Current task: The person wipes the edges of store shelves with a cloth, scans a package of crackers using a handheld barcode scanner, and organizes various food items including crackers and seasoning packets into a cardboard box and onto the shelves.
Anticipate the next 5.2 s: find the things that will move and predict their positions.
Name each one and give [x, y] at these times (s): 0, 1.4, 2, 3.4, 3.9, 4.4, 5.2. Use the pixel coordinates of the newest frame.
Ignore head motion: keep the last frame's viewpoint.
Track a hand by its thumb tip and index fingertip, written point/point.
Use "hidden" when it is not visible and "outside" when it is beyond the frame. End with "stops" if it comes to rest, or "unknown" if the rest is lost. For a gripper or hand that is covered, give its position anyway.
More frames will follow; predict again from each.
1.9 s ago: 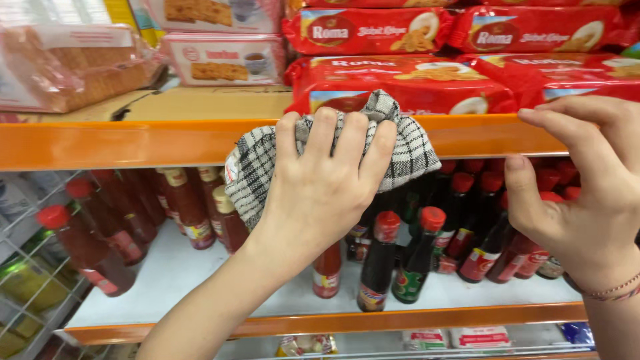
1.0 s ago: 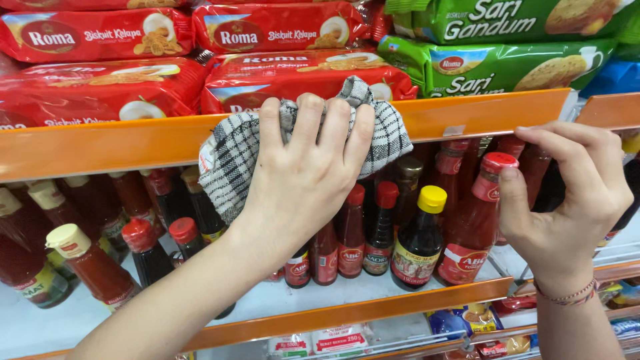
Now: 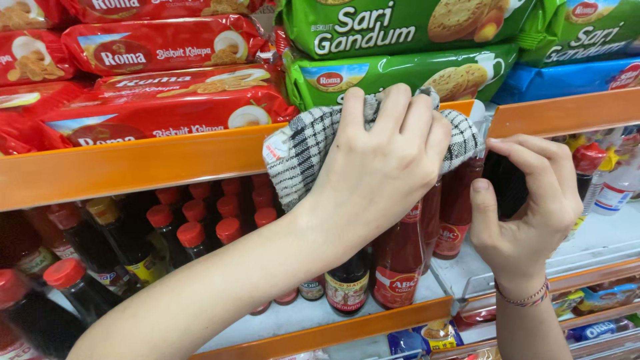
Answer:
black-and-white checkered cloth: [370, 145] [294, 339] [378, 292] outside outside [375, 357] outside
left hand: [424, 146]/[420, 122] outside/[339, 325] [403, 296]/[409, 272] outside outside [398, 350]/[391, 334] outside
right hand: [478, 173]/[496, 150] [474, 260]/[484, 242] [453, 298]/[460, 285] outside/[356, 345] outside outside/[417, 344] outside

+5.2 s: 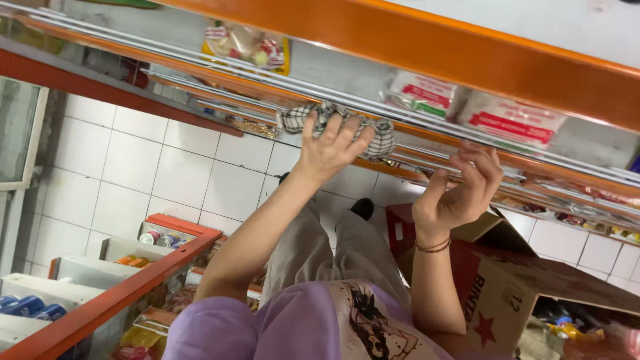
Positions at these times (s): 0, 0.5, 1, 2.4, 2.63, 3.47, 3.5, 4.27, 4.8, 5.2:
black-and-white checkered cloth: [338, 128] [200, 90] [77, 54] [123, 41] [162, 58] [418, 139] [428, 143] [554, 191] [627, 221] [629, 308]
left hand: [363, 132]/[366, 128] [227, 93]/[226, 86] [113, 84]/[58, 51] [177, 64]/[129, 22] [212, 87]/[187, 44] [435, 160]/[466, 147] [444, 162]/[476, 150] [556, 219]/[620, 209] [591, 245]/outside [620, 295]/[629, 283]
right hand: [443, 166]/[452, 158] [303, 131]/[300, 124] [210, 111]/[193, 104] [220, 98]/[204, 93] [245, 103]/[229, 100] [462, 181]/[471, 177] [473, 186]/[483, 182] [585, 261]/[611, 262] [593, 279]/[629, 284] [611, 323]/outside

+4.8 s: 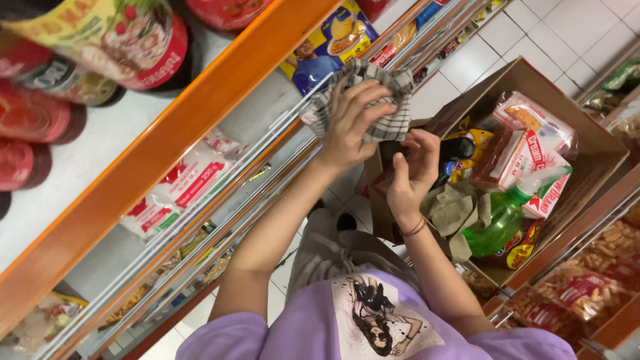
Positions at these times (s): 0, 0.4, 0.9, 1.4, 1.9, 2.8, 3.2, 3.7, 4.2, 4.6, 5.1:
black-and-white checkered cloth: [362, 100] [443, 133] [534, 165] [584, 172] [579, 155] hidden hidden hidden hidden hidden hidden
red-and-white cream crackers pack: [520, 167] [520, 167] [520, 167] [479, 153] [513, 155] [557, 196] [550, 176] [549, 176] [570, 157] stops
black handheld barcode scanner: [452, 155] [452, 155] [452, 155] [452, 155] [452, 155] [452, 155] [416, 169] [424, 168] [489, 214] [537, 249] [418, 157]
left hand: [377, 130]/[387, 108] [423, 138]/[421, 122] [449, 171]/[450, 151] [461, 155]/[440, 129] [483, 175]/[458, 117] [520, 242]/[558, 245] [413, 180]/[397, 183] [429, 192]/[409, 181] [498, 242]/[486, 217] [530, 275]/[521, 245] [422, 186]/[402, 163]
right hand: [398, 151]/[413, 129] [438, 163]/[482, 128] [511, 186]/[577, 173] [556, 185]/[626, 177] [549, 178]/[602, 159] outside/[563, 158] [637, 186]/[586, 155] [624, 193]/[567, 160] [620, 184]/[589, 148] [623, 182]/[598, 145] [615, 192]/[614, 154]

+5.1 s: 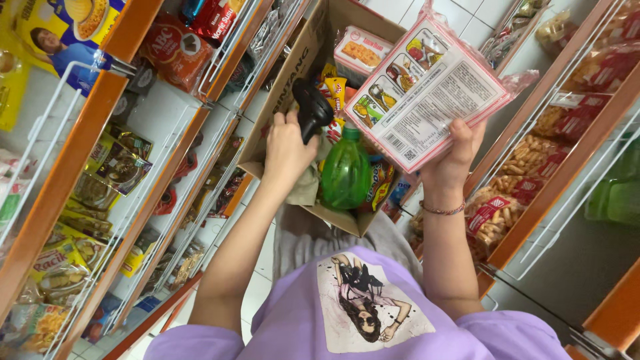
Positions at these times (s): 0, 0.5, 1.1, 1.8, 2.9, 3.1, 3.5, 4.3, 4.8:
red-and-white cream crackers pack: [428, 92] [369, 116] [132, 188] outside hidden hidden hidden hidden hidden
black handheld barcode scanner: [311, 108] [334, 162] stops
left hand: [315, 137]/[294, 115] [387, 230]/[334, 152] [117, 338]/[117, 196] outside unknown
right hand: [458, 124]/[473, 86] [429, 197]/[428, 121] [237, 271]/[244, 172] outside unknown

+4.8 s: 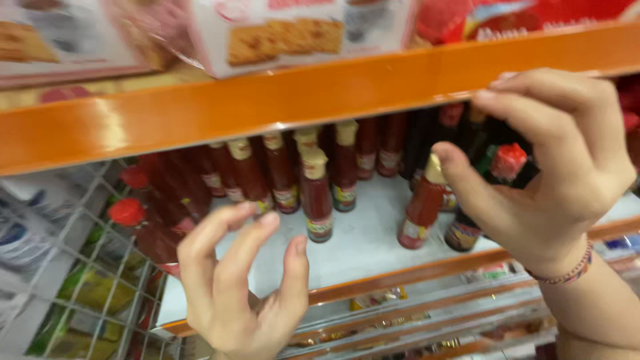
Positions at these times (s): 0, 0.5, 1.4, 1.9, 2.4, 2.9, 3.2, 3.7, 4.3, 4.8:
left hand: [297, 231]/[267, 220] outside outside outside outside outside outside outside outside outside
right hand: [446, 143]/[486, 99] outside outside outside outside outside outside outside outside outside

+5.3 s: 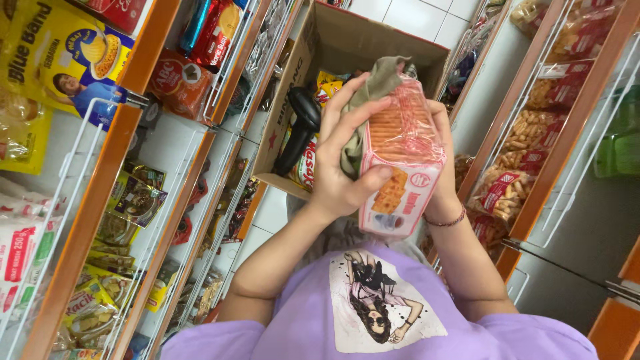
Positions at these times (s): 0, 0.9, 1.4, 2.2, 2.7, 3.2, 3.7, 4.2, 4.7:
black-and-white checkered cloth: [408, 70] [408, 70] [408, 70] [408, 70] [408, 70] [408, 70] [408, 70] [541, 99] [555, 107]
red-and-white cream crackers pack: [402, 155] [446, 154] [396, 151] [366, 168] [398, 168] [478, 118] [492, 149] [486, 171] [452, 209]
olive green cloth: [368, 105] [330, 107] [338, 102] [363, 89] [372, 108] [341, 168] [315, 132] stops
left hand: [390, 167]/[379, 106] [325, 140]/[307, 85] [347, 123]/[328, 79] [313, 120]/[350, 83] [364, 146]/[373, 118] [332, 184]/[348, 173] [384, 107]/[415, 73] [440, 173]/[462, 123] [451, 197]/[502, 135]
right hand: [416, 121]/[405, 106] [478, 144]/[435, 116] [446, 148]/[418, 108] [411, 139]/[398, 107] [427, 174]/[397, 90] [546, 144]/[502, 88] [551, 175]/[520, 119] [535, 166]/[497, 121] [479, 148]/[463, 112]

